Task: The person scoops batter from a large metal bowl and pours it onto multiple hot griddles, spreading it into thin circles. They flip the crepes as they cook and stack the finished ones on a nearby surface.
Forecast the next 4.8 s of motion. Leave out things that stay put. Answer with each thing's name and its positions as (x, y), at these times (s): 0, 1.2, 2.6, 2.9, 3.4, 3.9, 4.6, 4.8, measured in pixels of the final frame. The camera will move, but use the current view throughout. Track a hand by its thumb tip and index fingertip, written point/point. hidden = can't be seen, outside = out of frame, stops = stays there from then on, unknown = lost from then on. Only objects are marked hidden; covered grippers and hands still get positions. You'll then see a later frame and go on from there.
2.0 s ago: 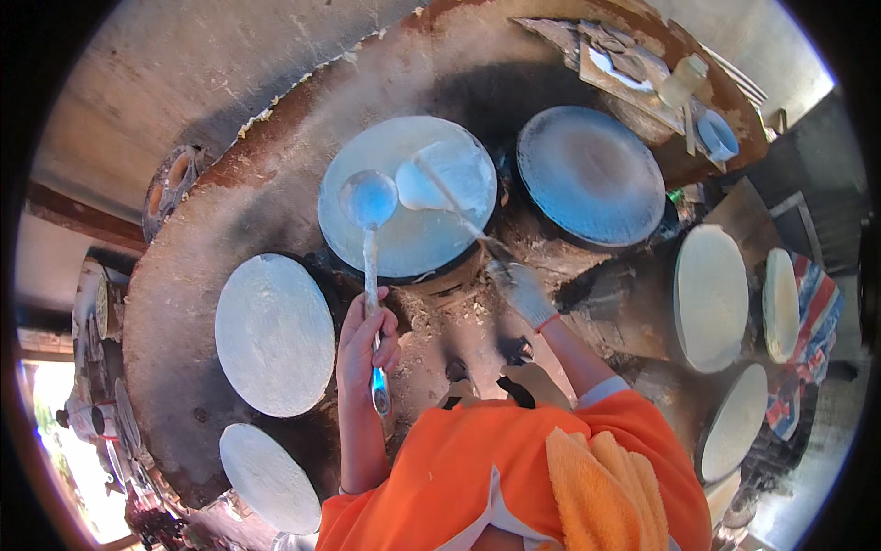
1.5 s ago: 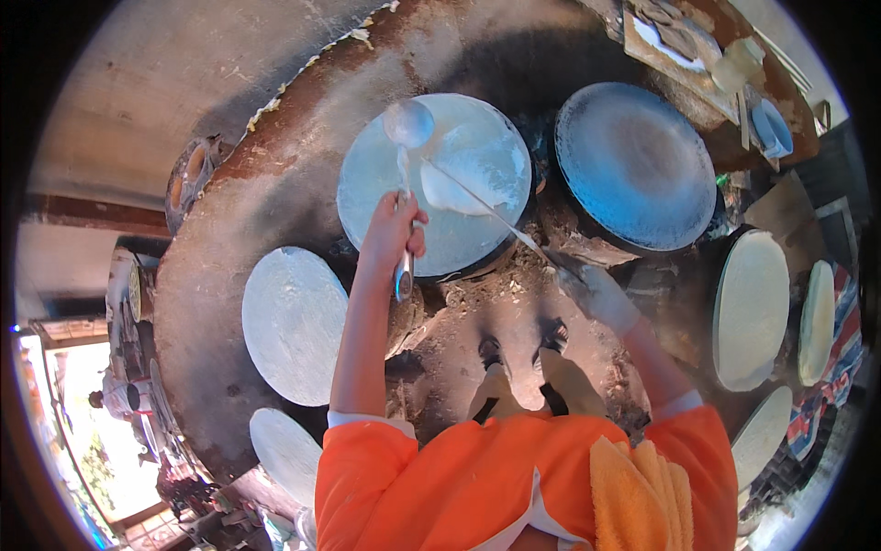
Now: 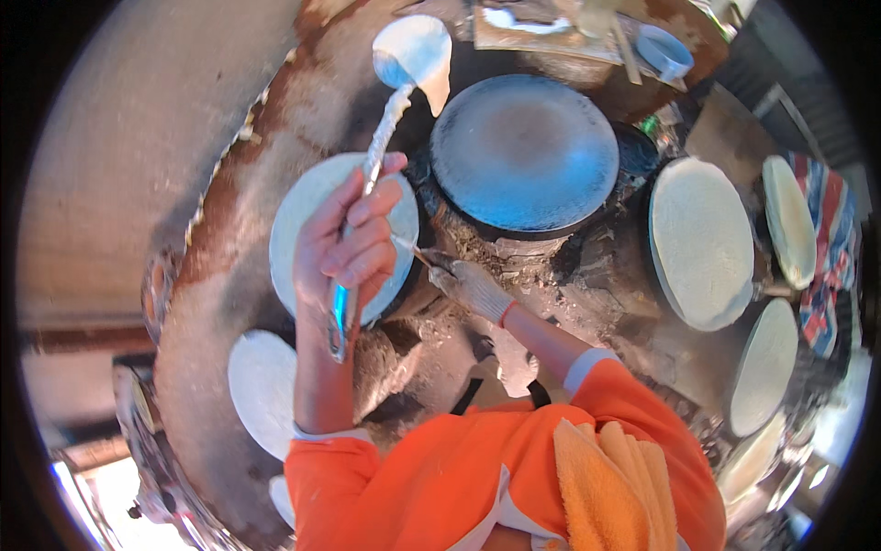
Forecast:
metal ladle with blue handle: (381, 142) (525, 109) (408, 175) (420, 151) (421, 144) (436, 183) (447, 251) (348, 203)
long wooden-handled spreading knife: (410, 249) (581, 166) (538, 132) (527, 141) (509, 157) (532, 165) (523, 220) (457, 211)
left hand: (350, 175)/(402, 155) (510, 144)/(505, 131) (405, 216)/(425, 203) (426, 182)/(437, 177) (430, 169)/(437, 172) (443, 230)/(427, 210) (453, 335)/(449, 318) (378, 283)/(381, 257)
right hand: (438, 271)/(439, 269) (578, 212)/(585, 198) (568, 177)/(571, 168) (558, 182)/(557, 163) (560, 204)/(563, 197) (567, 204)/(566, 194) (558, 255)/(544, 243) (488, 273)/(489, 274)

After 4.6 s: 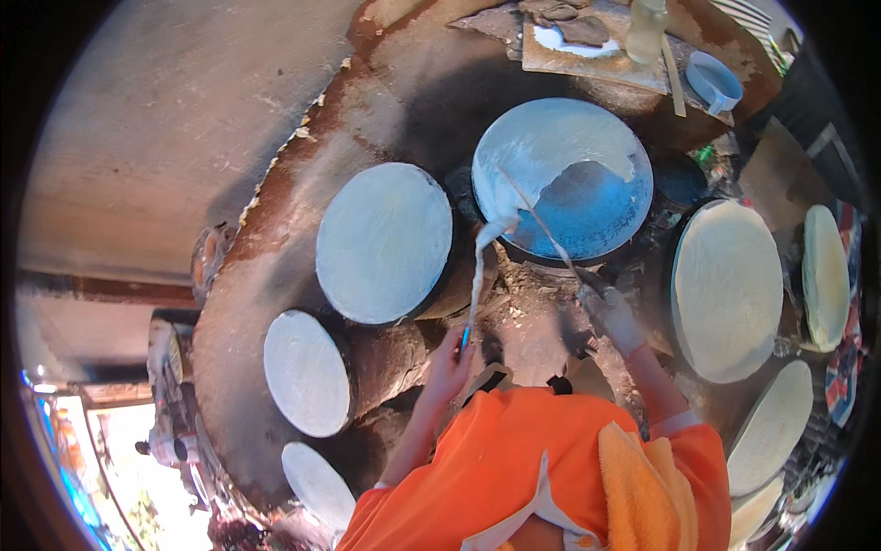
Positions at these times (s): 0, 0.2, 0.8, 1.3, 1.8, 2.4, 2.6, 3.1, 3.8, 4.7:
metal ladle with blue handle: (479, 269) (389, 217) (349, 320) (373, 322) (416, 314) (485, 280) (508, 265) (538, 252) (491, 229) (546, 160)
long wooden-handled spreading knife: (557, 248) (498, 230) (514, 260) (510, 265) (592, 272) (610, 267) (633, 269) (642, 183) (608, 219) (604, 224)
left hand: (471, 345)/(470, 329) (406, 291)/(413, 269) (374, 383)/(367, 352) (392, 380)/(391, 353) (439, 366)/(430, 336) (496, 348)/(492, 316) (514, 339)/(512, 304) (535, 314)/(535, 290) (480, 273)/(491, 252) (543, 173)/(546, 176)
right hand: (585, 286)/(575, 273) (518, 292)/(520, 293) (504, 290)/(498, 297) (506, 297)/(504, 308) (590, 300)/(580, 318) (622, 307)/(618, 323) (642, 316)/(640, 328) (642, 234)/(650, 235) (609, 260)/(619, 244) (621, 272)/(621, 256)

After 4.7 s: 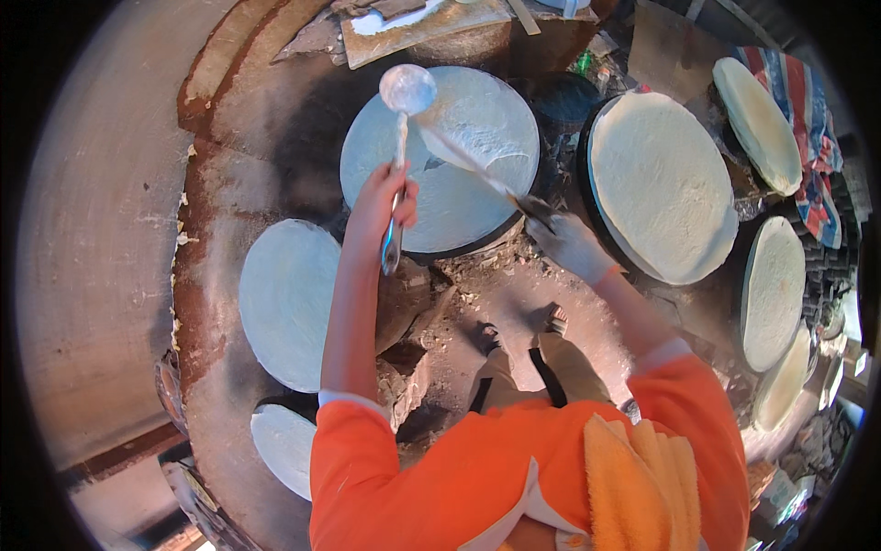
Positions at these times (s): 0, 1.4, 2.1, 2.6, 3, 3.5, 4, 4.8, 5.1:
metal ladle with blue handle: (401, 152) (438, 264) (583, 230) (578, 256) (554, 255) (633, 272) (723, 336) (740, 352) (743, 355)
long wooden-handled spreading knife: (496, 185) (480, 239) (564, 290) (555, 303) (541, 302) (612, 315) (701, 377) (722, 385) (728, 386)
large thin crepe: (662, 187) (662, 187) (667, 185) (659, 177) (694, 153) (826, 231) (774, 300) hidden hidden
large thin crepe: (772, 293) (772, 293) (772, 293) (772, 293) (772, 293) (772, 293) (797, 318) (826, 351) (773, 376)
left hand: (402, 167)/(409, 167) (440, 295)/(448, 286) (560, 296)/(584, 260) (573, 331)/(569, 298) (547, 311)/(556, 283) (614, 322)/(622, 297) (705, 391)/(701, 360) (720, 389)/(728, 373) (728, 395)/(729, 375)
right hand: (534, 224)/(528, 208) (514, 303)/(524, 287) (664, 253)/(682, 227) (640, 252)/(645, 244) (751, 188)/(754, 180) (831, 315)/(834, 308) (754, 368)/(761, 353) (812, 409)/(818, 404) (766, 421)/(767, 418)

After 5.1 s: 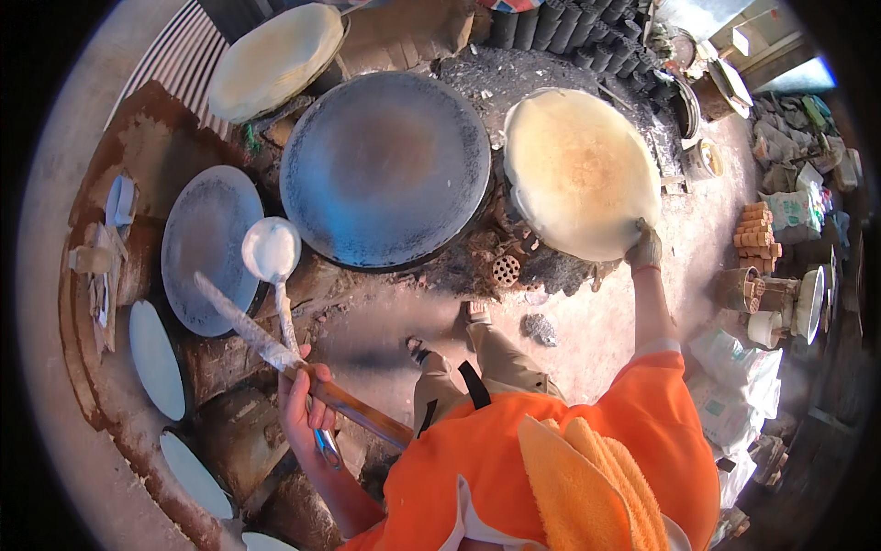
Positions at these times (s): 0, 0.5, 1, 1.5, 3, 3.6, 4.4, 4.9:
metal ladle with blue handle: (286, 321) (263, 444) outside (242, 529) (163, 434) (130, 354) (153, 328) (183, 472)
long wooden-handled spreading knife: (292, 365) (274, 451) outside (260, 538) (177, 457) (149, 390) (163, 370) (197, 485)
large thin crepe: (581, 174) (565, 160) stops
dark brown wiping rag: (102, 296) (102, 296) (102, 296) (102, 296) (177, 280) (325, 295) (441, 283) (196, 367)
left hand: (287, 379)/(294, 350) (279, 455)/(283, 439) outside/(287, 550) (261, 542)/(252, 528) (176, 465)/(175, 447) (145, 398)/(146, 373) (160, 382)/(167, 360) (198, 486)/(194, 474)
right hand: (641, 215)/(640, 209) (438, 238)/(430, 224) (264, 401)/(259, 401) (161, 353)/(154, 347) (184, 282)/(185, 278) (337, 271)/(335, 270) (441, 267)/(450, 250) (184, 334)/(187, 337)

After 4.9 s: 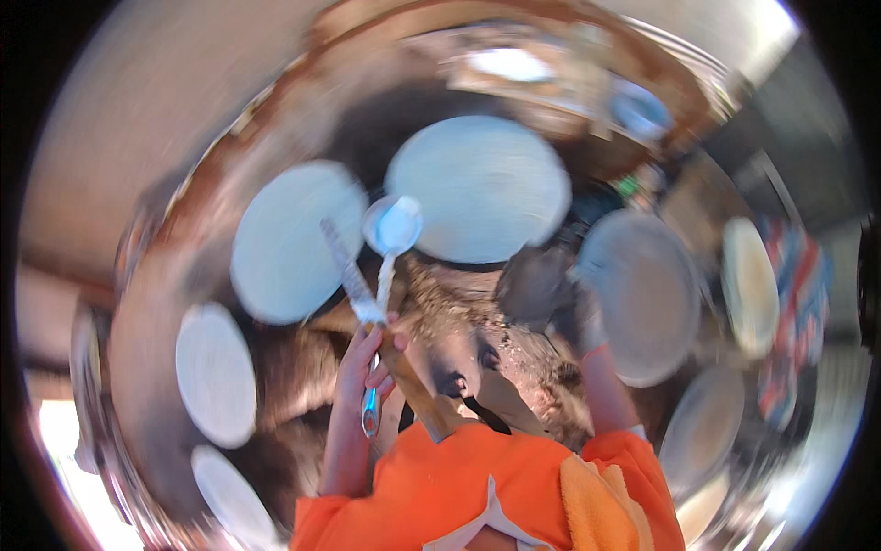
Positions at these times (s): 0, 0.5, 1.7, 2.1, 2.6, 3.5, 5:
metal ladle with blue handle: (384, 287) (267, 418) outside outside outside hidden (433, 441)
long wooden-handled spreading knife: (374, 324) (285, 436) outside outside (324, 550) outside (522, 435)
dark brown wiping rag: (534, 287) (458, 255) hidden hidden hidden hidden hidden
left hand: (375, 329)/(394, 317) (284, 438)/(288, 429) outside outside outside unknown
right hand: (578, 274)/(567, 269) (433, 249)/(428, 243) (277, 477)/(282, 473) outside (335, 550)/(338, 546) outside (518, 487)/(529, 467)

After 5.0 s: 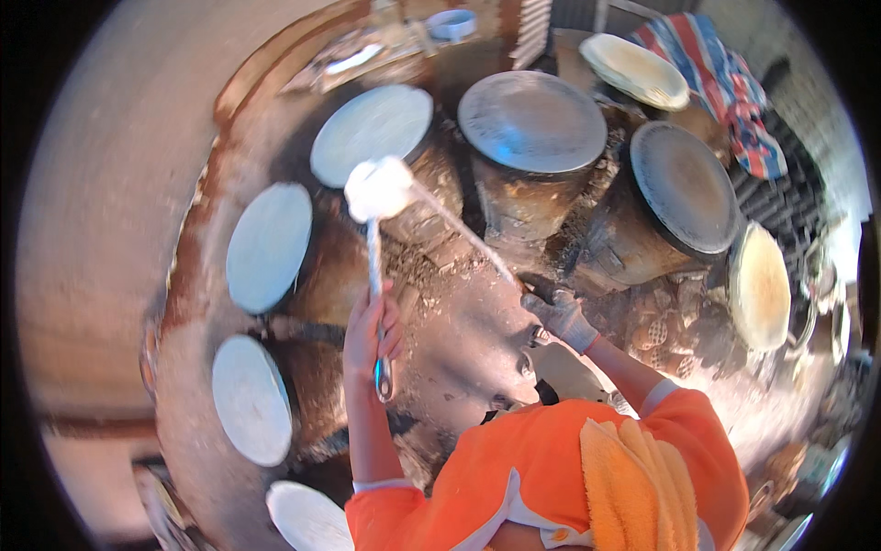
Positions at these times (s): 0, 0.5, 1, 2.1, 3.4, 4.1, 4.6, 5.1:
metal ladle with blue handle: (374, 258) (545, 116) (551, 107) (511, 103) (464, 118) (413, 133) (360, 117) (323, 159)
long wooden-handled spreading knife: (482, 248) (578, 158) (579, 170) (574, 133) (540, 122) (530, 167) (454, 151) (509, 170)
left hand: (376, 294)/(392, 284) (529, 142)/(536, 124) (517, 130)/(535, 112) (496, 138)/(501, 119) (456, 155)/(456, 133) (400, 185)/(403, 169) (362, 171)/(361, 142) (338, 215)/(324, 185)
right hand: (525, 299)/(522, 279) (571, 192)/(581, 180) (564, 204)/(577, 192) (574, 165)/(585, 152) (548, 155)/(552, 144) (558, 203)/(553, 201) (443, 173)/(440, 191) (502, 193)/(491, 207)

